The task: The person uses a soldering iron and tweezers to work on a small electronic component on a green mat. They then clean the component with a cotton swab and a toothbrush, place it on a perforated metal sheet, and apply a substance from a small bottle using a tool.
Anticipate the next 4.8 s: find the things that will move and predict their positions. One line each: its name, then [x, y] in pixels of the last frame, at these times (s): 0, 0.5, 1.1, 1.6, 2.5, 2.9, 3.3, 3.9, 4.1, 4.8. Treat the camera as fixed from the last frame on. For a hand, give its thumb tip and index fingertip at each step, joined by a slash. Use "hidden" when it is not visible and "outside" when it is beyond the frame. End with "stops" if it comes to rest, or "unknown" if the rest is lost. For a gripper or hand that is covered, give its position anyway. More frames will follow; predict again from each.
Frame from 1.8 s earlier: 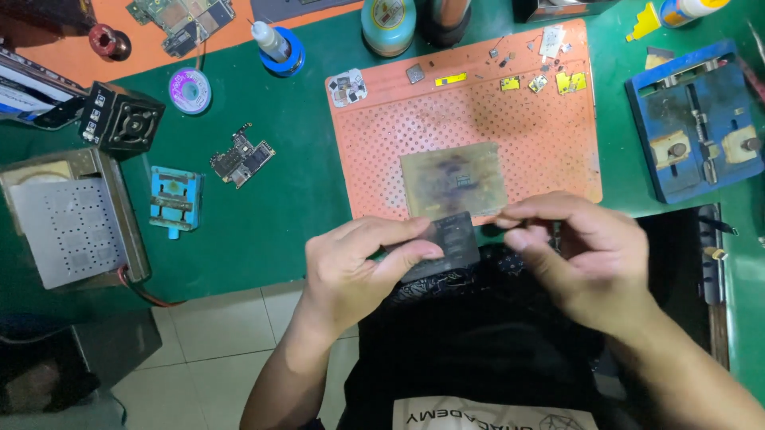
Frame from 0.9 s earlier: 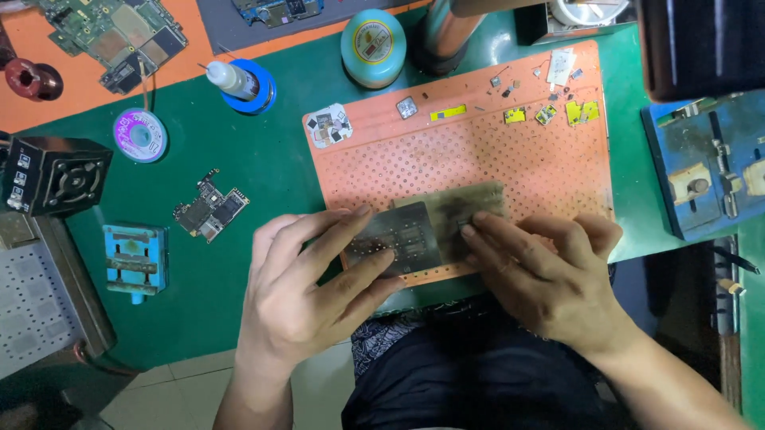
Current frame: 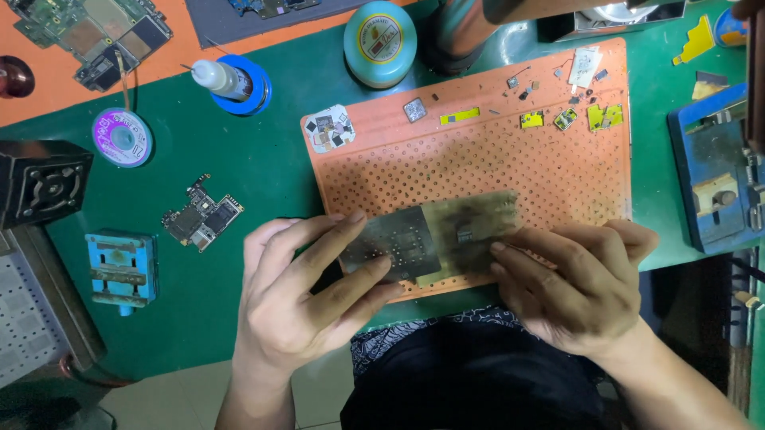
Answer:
perforated metal stencil: [392, 246] [448, 248] [445, 242] [445, 243] [448, 244] [447, 245] [449, 244] [431, 250] [431, 254] [449, 251]
left hand: [406, 283]/[381, 267] [463, 278]/[448, 265] [462, 276]/[445, 256] [461, 276]/[443, 254] [462, 269]/[456, 260] [462, 269]/[455, 261] [458, 278]/[447, 260] [431, 286]/[405, 265] [427, 289]/[413, 256] [455, 279]/[446, 252]
right hand: [498, 261]/[498, 250] [485, 283]/[488, 263] [492, 276]/[486, 260] [491, 280]/[482, 263] [495, 280]/[477, 262] [497, 282]/[479, 261] [501, 277]/[499, 263] [466, 249]/[470, 235] [471, 249]/[473, 238] [472, 279]/[481, 264]

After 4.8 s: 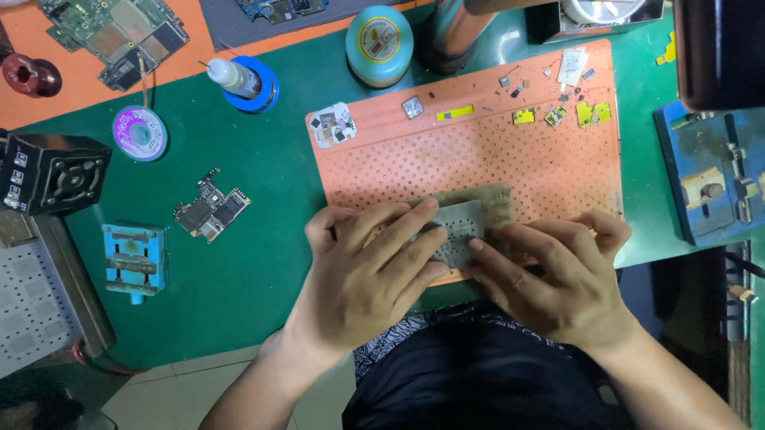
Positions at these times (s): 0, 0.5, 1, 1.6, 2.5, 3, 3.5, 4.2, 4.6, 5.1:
perforated metal stencil: [442, 236] [442, 234] [443, 234] [442, 234] [443, 234] [443, 235] [443, 236] [442, 236] [439, 234] [443, 261]
left hand: [447, 262]/[439, 236] [442, 257]/[440, 240] [443, 251]/[442, 242] [449, 259]/[440, 241] [451, 268]/[440, 235] [453, 266]/[450, 239] [448, 263]/[453, 235] [438, 280]/[457, 239] [438, 280]/[453, 242] [460, 262]/[453, 266]
right hand: [465, 265]/[473, 248] [464, 263]/[470, 246] [464, 264]/[471, 245] [466, 262]/[470, 245] [468, 265]/[470, 244] [465, 269]/[473, 232] [499, 282]/[500, 248] [465, 284]/[473, 230] [460, 276]/[468, 229] [549, 330]/[535, 277]

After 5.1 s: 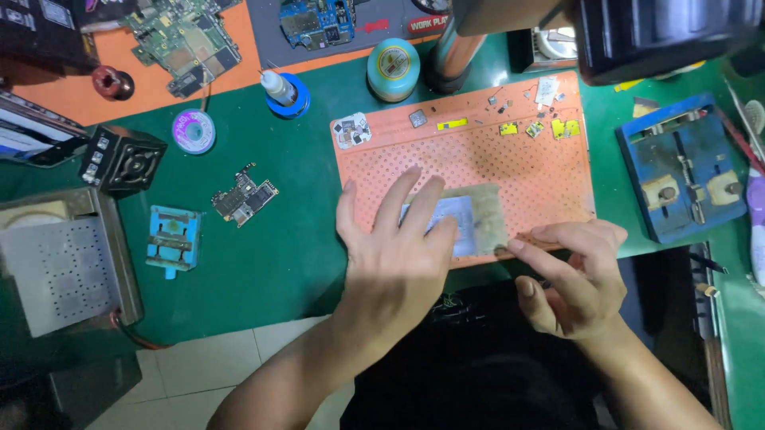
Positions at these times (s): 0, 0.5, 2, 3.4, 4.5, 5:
perforated metal stencil: [440, 228] [475, 239] [475, 256] stops
metal tweezers: [744, 117] [744, 117] [750, 129] outside outside outside
small white solder paste jar: [667, 59] [667, 59] [667, 59] hidden [702, 207] [675, 208]
round jar lid with blue and yellow label: hidden [702, 49] [702, 49] hidden outside hidden
left hand: [454, 229]/[448, 232] [464, 239]/[461, 232] [647, 131]/[679, 109] [760, 82]/outside outside/[738, 229] outside/[700, 271]
right hand: [527, 288]/[516, 246] [714, 388]/[692, 337] outside outside outside outside

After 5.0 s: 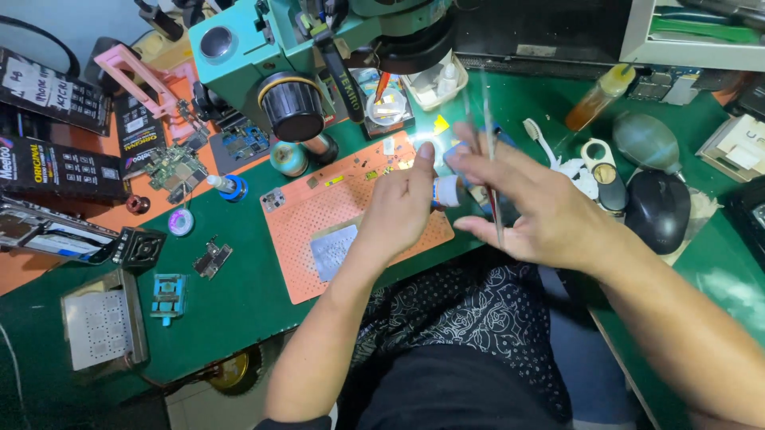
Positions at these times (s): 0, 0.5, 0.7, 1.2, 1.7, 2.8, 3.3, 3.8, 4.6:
metal tweezers: [493, 167] [514, 166] [509, 159] [519, 299] [505, 289] [512, 293] [511, 301] [516, 292] [520, 305]
small white solder paste jar: [442, 191] [428, 185] [417, 201] [409, 226] [410, 235] [407, 235] [410, 236] [410, 246] [408, 254]
left hand: [432, 151]/[426, 219] [412, 157]/[431, 194] [396, 184]/[428, 189] [386, 219]/[414, 203] [395, 227]/[421, 211] [391, 230]/[417, 212] [402, 238]/[415, 214] [399, 245]/[410, 222] [396, 250]/[414, 227]
right hand: [471, 213]/[446, 185] [493, 184]/[490, 158] [489, 190]/[486, 156] [481, 305]/[463, 269] [463, 285]/[455, 262] [473, 296]/[462, 270] [476, 295]/[468, 272] [471, 289]/[463, 265] [477, 302]/[465, 276]

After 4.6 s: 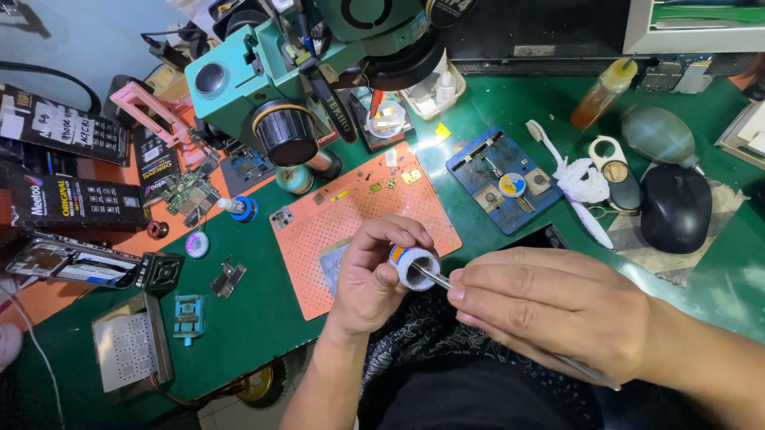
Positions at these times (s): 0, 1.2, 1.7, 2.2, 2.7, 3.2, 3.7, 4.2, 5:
metal tweezers: [514, 325] [646, 223] [579, 237] [545, 245] [417, 277] [381, 287] [382, 287] [388, 271] [357, 246]
small white solder paste jar: [414, 266] [445, 172] [479, 102] [450, 112] stops
left hand: [389, 270]/[409, 245] [457, 185]/[452, 151] [469, 133]/[461, 103] [305, 270]/[308, 268] [314, 269]/[330, 258] [319, 266]/[332, 256] [321, 261]/[326, 255] [320, 267]/[333, 251] [330, 273]/[332, 254]
right hand: [471, 322]/[456, 297] [638, 268]/[633, 240] unknown

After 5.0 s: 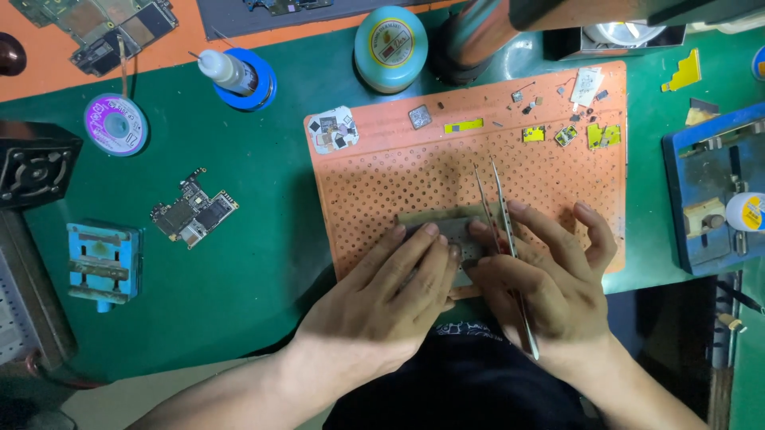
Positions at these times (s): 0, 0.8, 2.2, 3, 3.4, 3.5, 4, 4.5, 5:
metal tweezers: [510, 259] [513, 262] [510, 264] [509, 267] [510, 269] [511, 268] [512, 271] [523, 272] [707, 315]
left hand: [451, 296]/[452, 254] [482, 340]/[455, 252] [480, 338]/[458, 249] [482, 336]/[469, 250] [480, 322]/[453, 253] [482, 320]/[453, 251] [468, 321]/[454, 259] [474, 333]/[471, 270] [459, 317]/[476, 269]
right hand: [488, 260]/[492, 272] [484, 263]/[495, 273] [487, 266]/[493, 281] [489, 264]/[495, 281] [484, 274]/[491, 282] [485, 273]/[492, 281] [486, 276]/[493, 282] [485, 287]/[500, 279] [754, 345]/[699, 296]

